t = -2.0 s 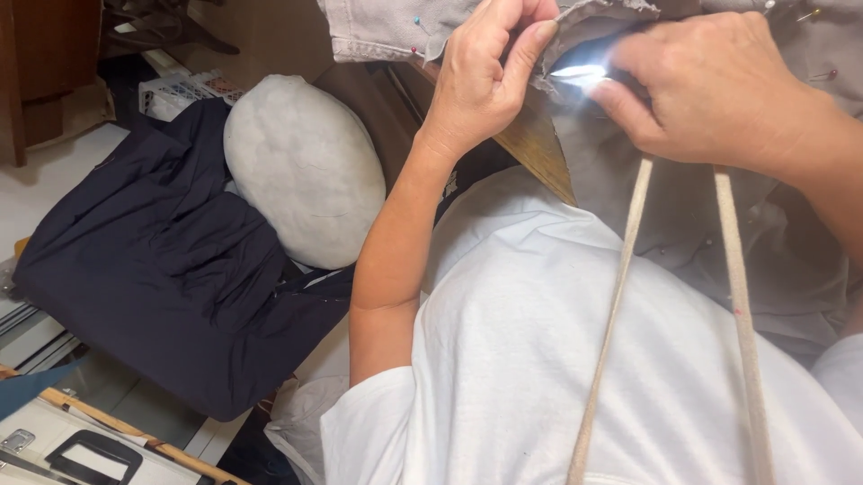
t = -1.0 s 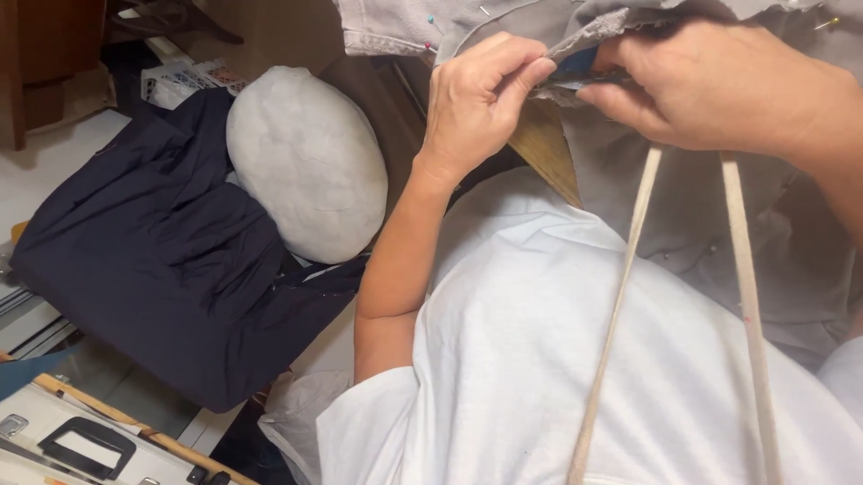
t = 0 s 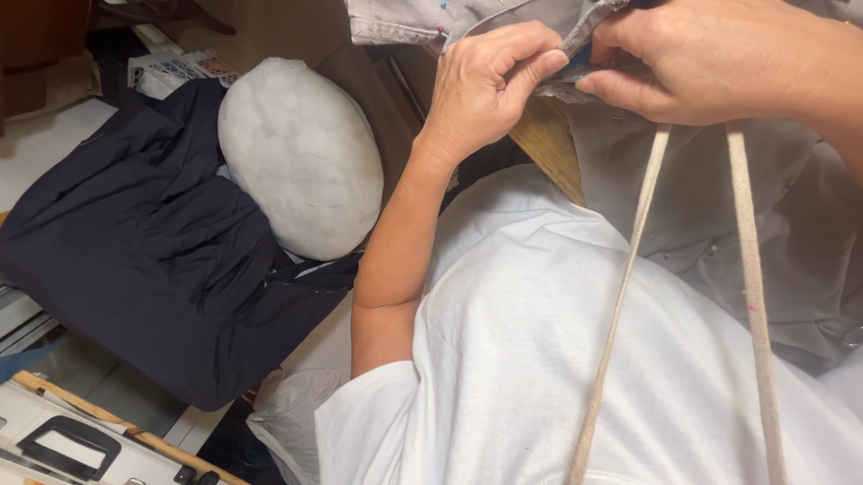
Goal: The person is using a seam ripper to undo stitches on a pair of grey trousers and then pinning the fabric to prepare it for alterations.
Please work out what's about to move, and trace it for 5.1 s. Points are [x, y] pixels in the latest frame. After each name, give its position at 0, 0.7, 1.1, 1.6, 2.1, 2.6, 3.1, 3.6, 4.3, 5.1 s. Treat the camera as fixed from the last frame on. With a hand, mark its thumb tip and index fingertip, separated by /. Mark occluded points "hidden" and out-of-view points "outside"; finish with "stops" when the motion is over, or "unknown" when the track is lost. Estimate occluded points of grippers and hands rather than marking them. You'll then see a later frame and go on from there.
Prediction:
grey trousers: [573, 16] [583, 11] [589, 5] [592, 4] [590, 6] [593, 12] [597, 6] [594, 20] [605, 12] [547, 14]
small metal thread snips (seam ripper): [577, 79] [585, 76] [581, 80] [582, 77] [585, 77] [593, 73] [603, 68] [619, 83] [644, 107] outside
left hand: [563, 51]/[546, 69] [564, 51]/[552, 61] [576, 56]/[559, 54] [570, 46]/[556, 55] [566, 41]/[552, 55] [566, 36]/[549, 56] [573, 35]/[554, 51] [584, 86]/[566, 89] [545, 82]/[544, 83] [559, 78]/[541, 66]
right hand: [591, 88]/[616, 78] [603, 85]/[623, 70] [593, 93]/[615, 67] [594, 91]/[608, 71] [601, 87]/[616, 74] [607, 77]/[616, 79] [602, 82]/[618, 71] [605, 67]/[616, 81] [662, 94]/[655, 93] [610, 14]/[593, 6]

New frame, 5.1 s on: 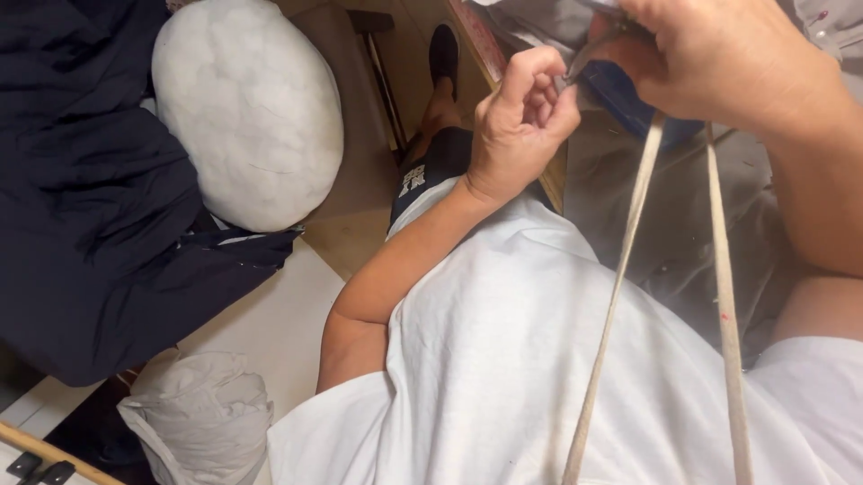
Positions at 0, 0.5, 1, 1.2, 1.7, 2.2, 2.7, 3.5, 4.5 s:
grey trousers: [573, 30] [601, 19] [625, 23] [655, 30] [654, 30] [660, 36] [656, 30] [661, 27] [665, 26]
small metal thread snips (seam ripper): [623, 19] [635, 4] [696, 29] [616, 86] [598, 80] [597, 87] [589, 78] [589, 78] [582, 80]
left hand: [571, 92]/[564, 75] [590, 61]/[599, 45] [571, 76]/[603, 48] [573, 82]/[605, 48] [575, 84]/[602, 45] [579, 95]/[606, 39] [577, 93]/[604, 37] [563, 99]/[613, 29] [563, 104]/[621, 18]
right hand: [625, 46]/[611, 35] [600, 18]/[652, 57] [669, 44]/[661, 33] [636, 88]/[617, 122] [609, 76]/[639, 116] [611, 83]/[649, 119] [603, 74]/[638, 114] [606, 77]/[638, 113] [597, 81]/[634, 112]

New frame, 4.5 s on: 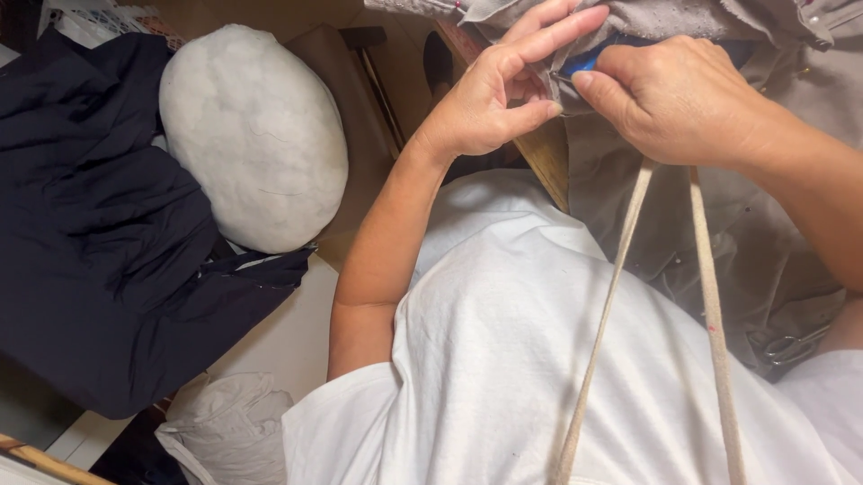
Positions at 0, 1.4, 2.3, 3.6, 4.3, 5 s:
grey trousers: [645, 19] [650, 15] [602, 23] [534, 42] [541, 22] [567, 5]
small metal thread snips (seam ripper): [569, 78] [567, 74] [577, 65] [591, 36] [611, 13] [625, 11]
left hand: [551, 105]/[599, 16] [550, 117]/[606, 9] [571, 83]/[508, 52] [537, 74]/[523, 86] [523, 81]/[552, 68] [553, 74]/[564, 60]
right hand: [584, 77]/[625, 104] [581, 72]/[607, 115] [584, 56]/[597, 115] [559, 45]/[554, 56] [567, 25]/[574, 21] [567, 28]/[588, 28]

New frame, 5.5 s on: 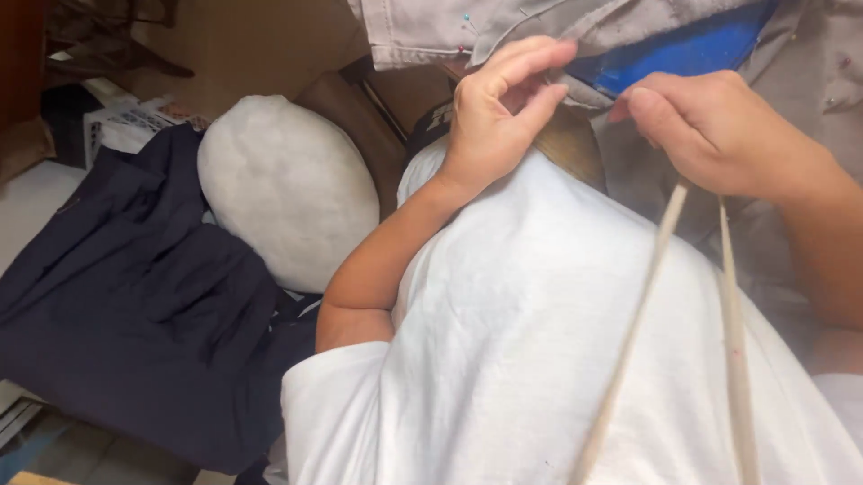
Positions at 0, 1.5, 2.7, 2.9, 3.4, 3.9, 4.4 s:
small metal thread snips (seam ripper): [612, 94] [586, 74] [576, 76] [574, 75] [571, 75] stops
left hand: [562, 88]/[570, 51] [566, 90]/[583, 54] [562, 106]/[579, 41] [562, 105]/[579, 39] [561, 107]/[579, 29] [559, 108]/[582, 20] [556, 106]/[582, 16]
right hand: [637, 96]/[613, 122] [600, 72]/[621, 108] [588, 74]/[609, 116] [586, 69]/[604, 116] [582, 71]/[602, 117] [578, 62]/[599, 113] [578, 62]/[598, 113]

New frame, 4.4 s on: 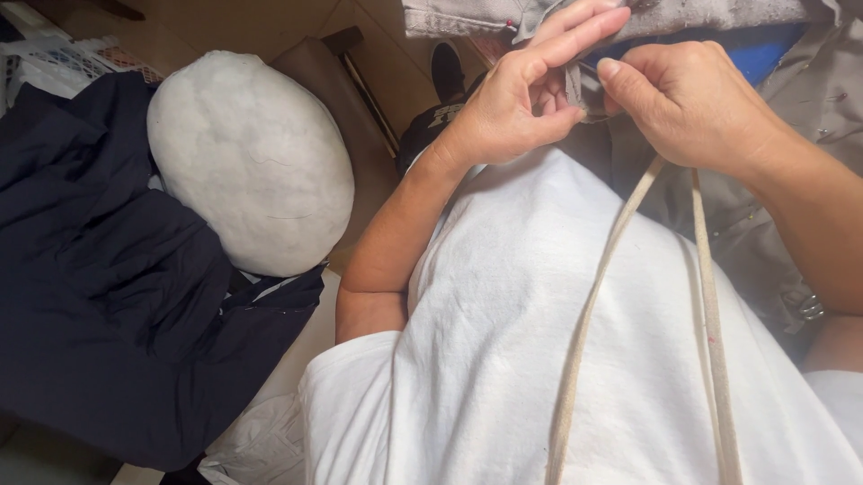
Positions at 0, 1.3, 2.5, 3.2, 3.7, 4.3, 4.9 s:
grey trousers: [658, 16] [662, 12] [572, 27] [572, 25] [559, 14] [632, 12] [636, 9]
small metal thread snips (seam ripper): [593, 70] [587, 66] [618, 46] [659, 20] [631, 12] [596, 76] [576, 65]
left hand: [577, 107]/[623, 16] [569, 112]/[628, 6] [556, 77]/[534, 88] [553, 81]/[539, 96] [551, 81]/[574, 41] [553, 84]/[577, 15] [556, 85]/[577, 9]
right hand: [607, 64]/[616, 119] [603, 62]/[615, 116] [595, 45]/[609, 51] [613, 34]/[637, 26] [597, 9]/[606, 19] [621, 83]/[635, 110] [595, 67]/[626, 92]

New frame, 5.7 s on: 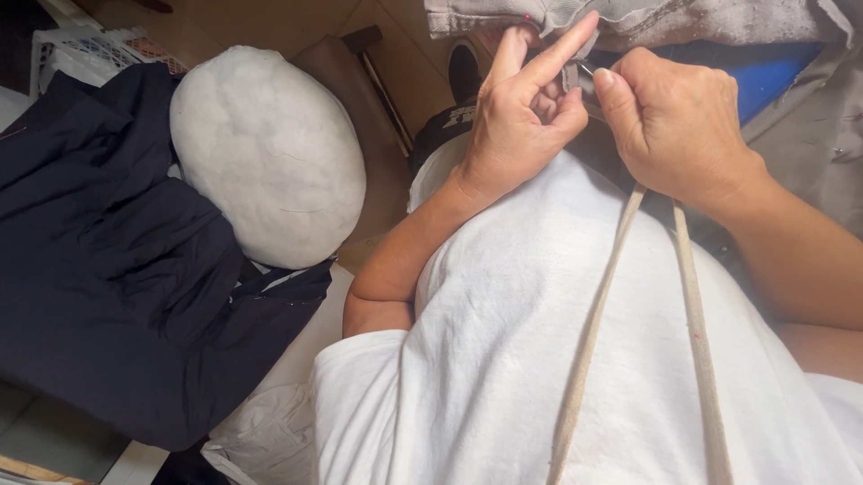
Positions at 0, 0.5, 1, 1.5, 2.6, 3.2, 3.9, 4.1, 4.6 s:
grey trousers: [645, 22] [644, 21] [638, 23] [634, 25] [551, 31] [554, 20] [564, 22] [569, 9] [642, 18]
small metal thread snips (seam ripper): [589, 71] [591, 70] [602, 69] [586, 68] [590, 42] [592, 14] [616, 14] [621, 25] [575, 74]
left hand: [565, 94]/[590, 21] [568, 96]/[592, 18] [576, 89]/[579, 29] [577, 89]/[574, 33] [576, 86]/[554, 85] [554, 85]/[553, 69] [545, 74]/[586, 46] [535, 87]/[587, 41] [545, 92]/[592, 20]
right hand: [610, 74]/[629, 103] [612, 74]/[632, 101] [618, 71]/[625, 109] [604, 72]/[614, 103] [604, 59]/[593, 54] [605, 16]/[605, 22] [604, 13]/[598, 21] [609, 18]/[614, 16] [596, 75]/[621, 92]

